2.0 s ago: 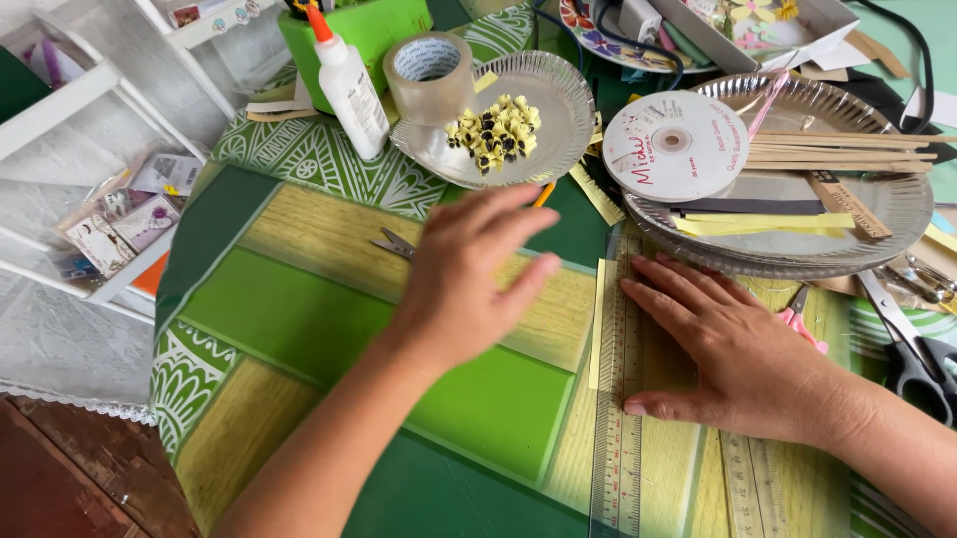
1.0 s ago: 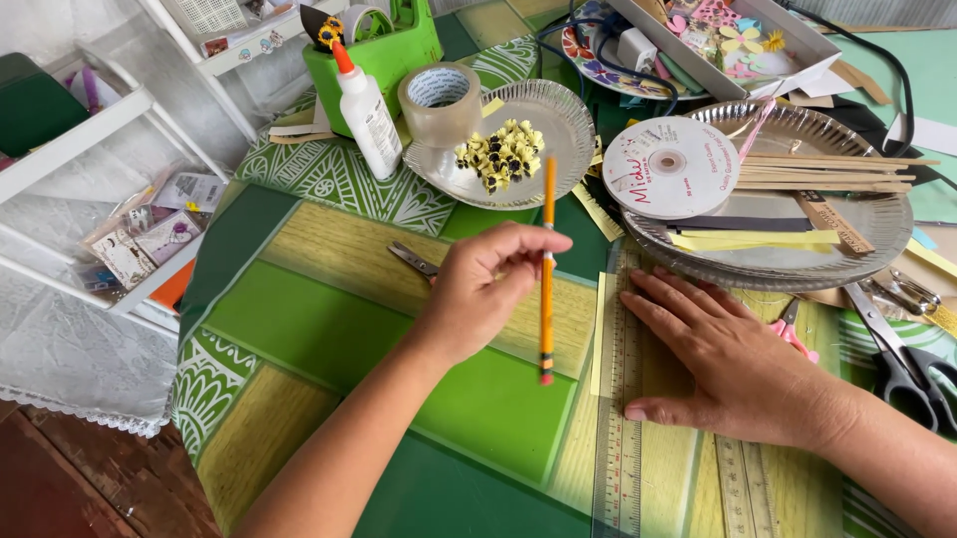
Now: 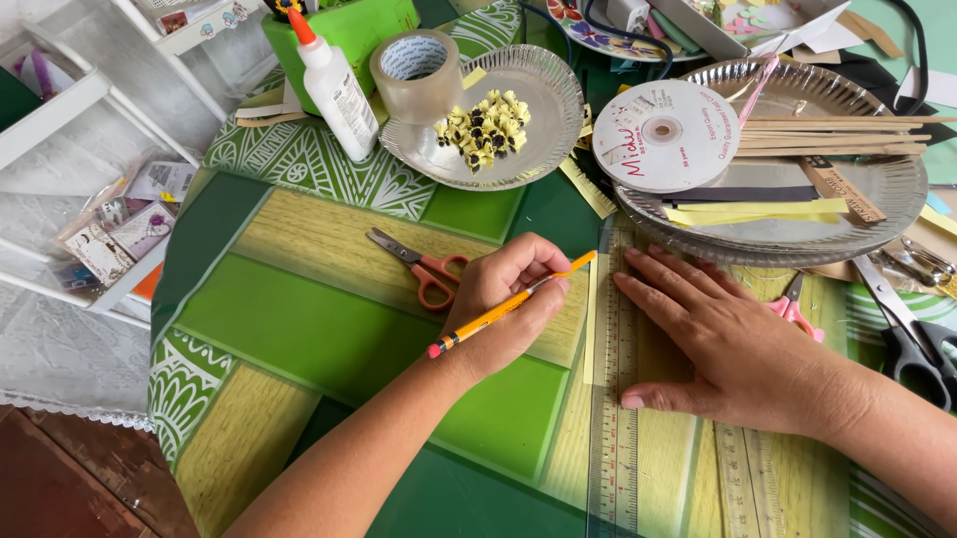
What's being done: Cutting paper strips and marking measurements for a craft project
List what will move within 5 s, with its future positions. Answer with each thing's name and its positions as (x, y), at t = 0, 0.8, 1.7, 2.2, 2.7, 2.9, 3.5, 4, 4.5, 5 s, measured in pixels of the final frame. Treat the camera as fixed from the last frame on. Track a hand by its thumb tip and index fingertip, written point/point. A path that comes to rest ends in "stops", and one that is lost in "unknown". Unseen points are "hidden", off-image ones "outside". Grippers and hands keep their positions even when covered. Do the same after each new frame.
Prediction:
yellow pencil: (513, 303) (558, 324) (560, 325) (560, 326) (561, 327) (562, 326) (562, 327) (554, 322) (514, 305) (521, 307)
left hand: (562, 282)/(565, 279) (592, 326)/(596, 285) (587, 331)/(595, 291) (589, 332)/(595, 292) (589, 333)/(595, 293) (589, 333)/(595, 293) (590, 335)/(594, 294) (598, 305)/(598, 279) (576, 274)/(579, 280) (580, 275)/(582, 278)

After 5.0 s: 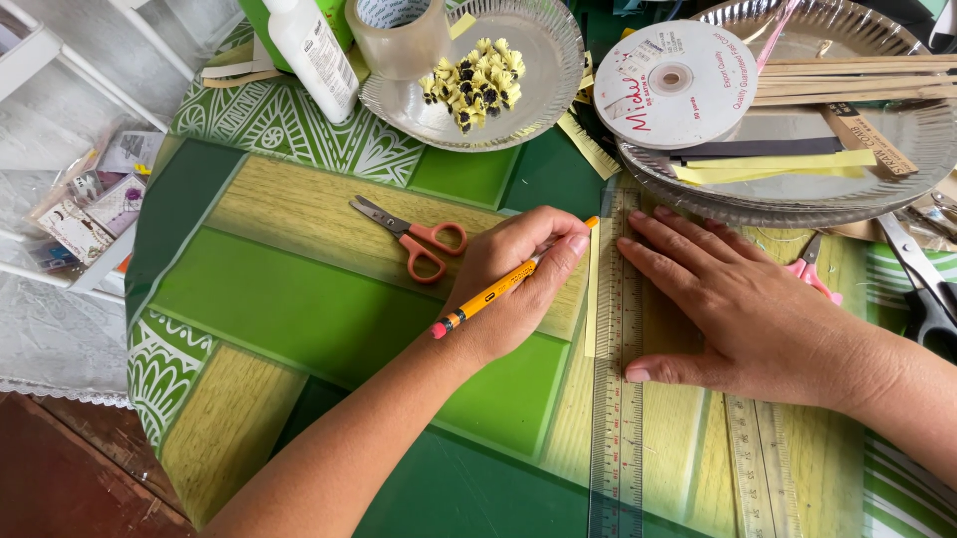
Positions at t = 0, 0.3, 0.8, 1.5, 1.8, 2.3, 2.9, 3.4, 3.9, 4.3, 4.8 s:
yellow pencil: (517, 275) (525, 284) (536, 296) (569, 336) stops
small orange-handled scissors: (408, 232) (408, 232) (408, 232) (408, 232) (408, 232) (406, 262) (428, 261) (464, 265) (490, 288) (491, 290) (480, 273)
pale yellow paper strip: (595, 288) (595, 288) (595, 288) (595, 288) (595, 288) (566, 322) (576, 329) (580, 329) (604, 343) (621, 341) (687, 302)
clear plastic ruler: (618, 359) (618, 359) (617, 358) (668, 377) (674, 395) stops
left hand: (581, 238)/(583, 242) (587, 244)/(580, 258) (626, 303)/(573, 354) (543, 249)/(534, 216) (369, 183)/(374, 199) (430, 249)/(412, 229) (422, 253)/(438, 250) (460, 280)/(470, 281) (480, 277)/(487, 276) (461, 304)/(460, 290) (456, 306)/(456, 299)
right hand: (631, 377)/(619, 237) (631, 377)/(619, 236) (630, 375)/(620, 236) (666, 330)/(669, 282) (645, 312)/(608, 301) (609, 303)/(559, 279) (610, 304)/(589, 289) (611, 303)/(602, 289) (636, 277)/(624, 262) (628, 328)/(618, 297) (668, 271)/(644, 279)

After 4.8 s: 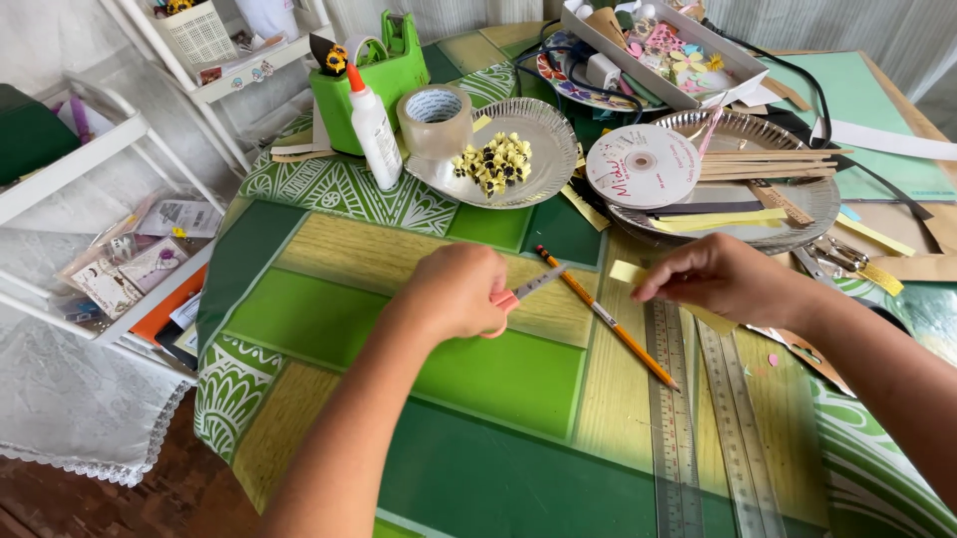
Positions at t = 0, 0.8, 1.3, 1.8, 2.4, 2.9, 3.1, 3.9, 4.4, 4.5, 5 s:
small orange-handled scissors: (513, 296) (620, 250) (638, 259) (644, 263) (625, 299) (622, 305) stops
pale yellow paper strip: (673, 294) (671, 321) (669, 328) (693, 299) (702, 280) (695, 289) (694, 291) (698, 301) stops
left hand: (490, 326)/(492, 319) (614, 290)/(602, 273) (633, 300)/(622, 273) (666, 332)/(620, 297) (591, 340)/(611, 294) (595, 339)/(611, 299) (594, 342)/(612, 302) (590, 346)/(610, 309) stops
right hand: (653, 295)/(636, 302) (652, 335)/(621, 312) (644, 341)/(629, 302) (670, 316)/(675, 313) (681, 306)/(689, 305) (681, 315)/(688, 318) stops

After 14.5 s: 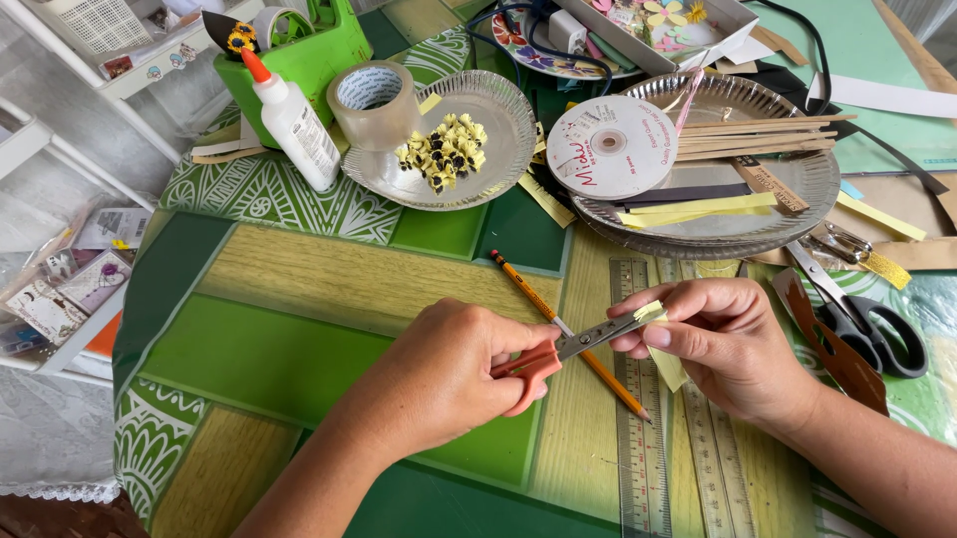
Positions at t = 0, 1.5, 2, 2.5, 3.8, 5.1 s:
left hand: (535, 378)/(567, 356) (532, 386)/(567, 329) (534, 387)/(568, 333) (537, 379)/(571, 340) (537, 392)/(568, 335) (535, 390)/(564, 334)

